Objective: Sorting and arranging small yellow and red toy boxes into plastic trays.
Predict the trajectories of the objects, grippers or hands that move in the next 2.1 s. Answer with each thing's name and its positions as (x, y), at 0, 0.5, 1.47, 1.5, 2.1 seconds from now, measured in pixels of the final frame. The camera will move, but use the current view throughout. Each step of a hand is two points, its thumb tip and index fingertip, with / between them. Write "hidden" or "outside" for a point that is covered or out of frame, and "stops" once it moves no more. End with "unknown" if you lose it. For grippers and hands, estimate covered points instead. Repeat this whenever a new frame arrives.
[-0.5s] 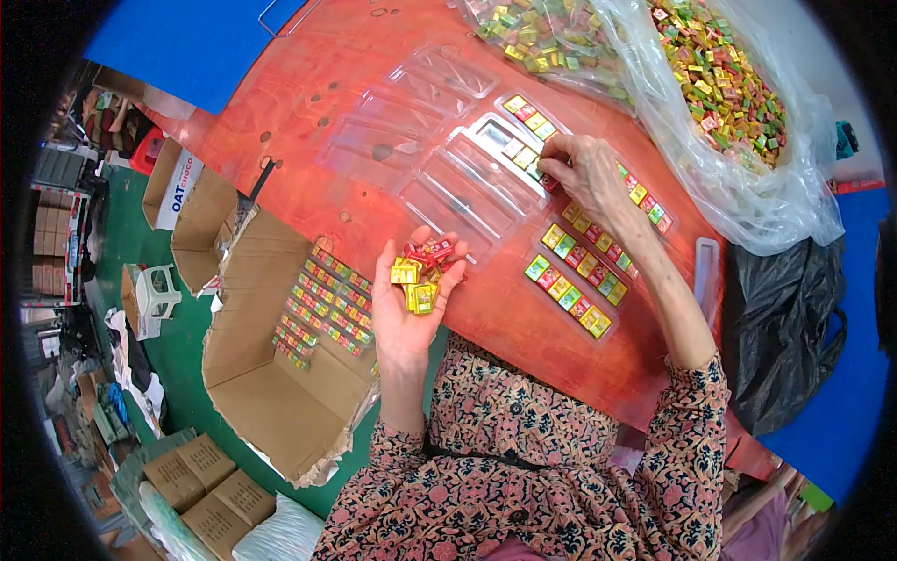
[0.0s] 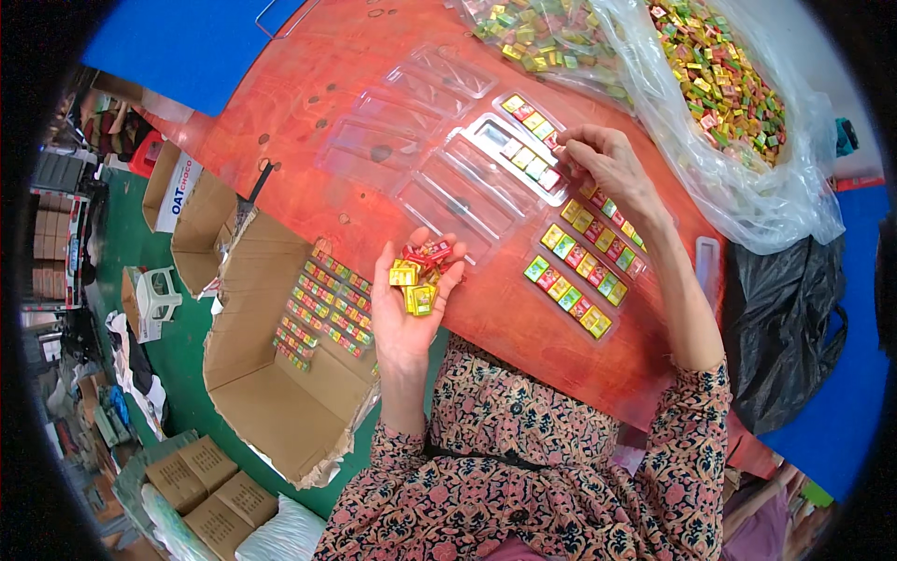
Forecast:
right hand: (565, 141)/(557, 151) (563, 177)/(568, 177) (563, 177)/(560, 158) (562, 177)/(557, 158) (570, 176)/(571, 168)

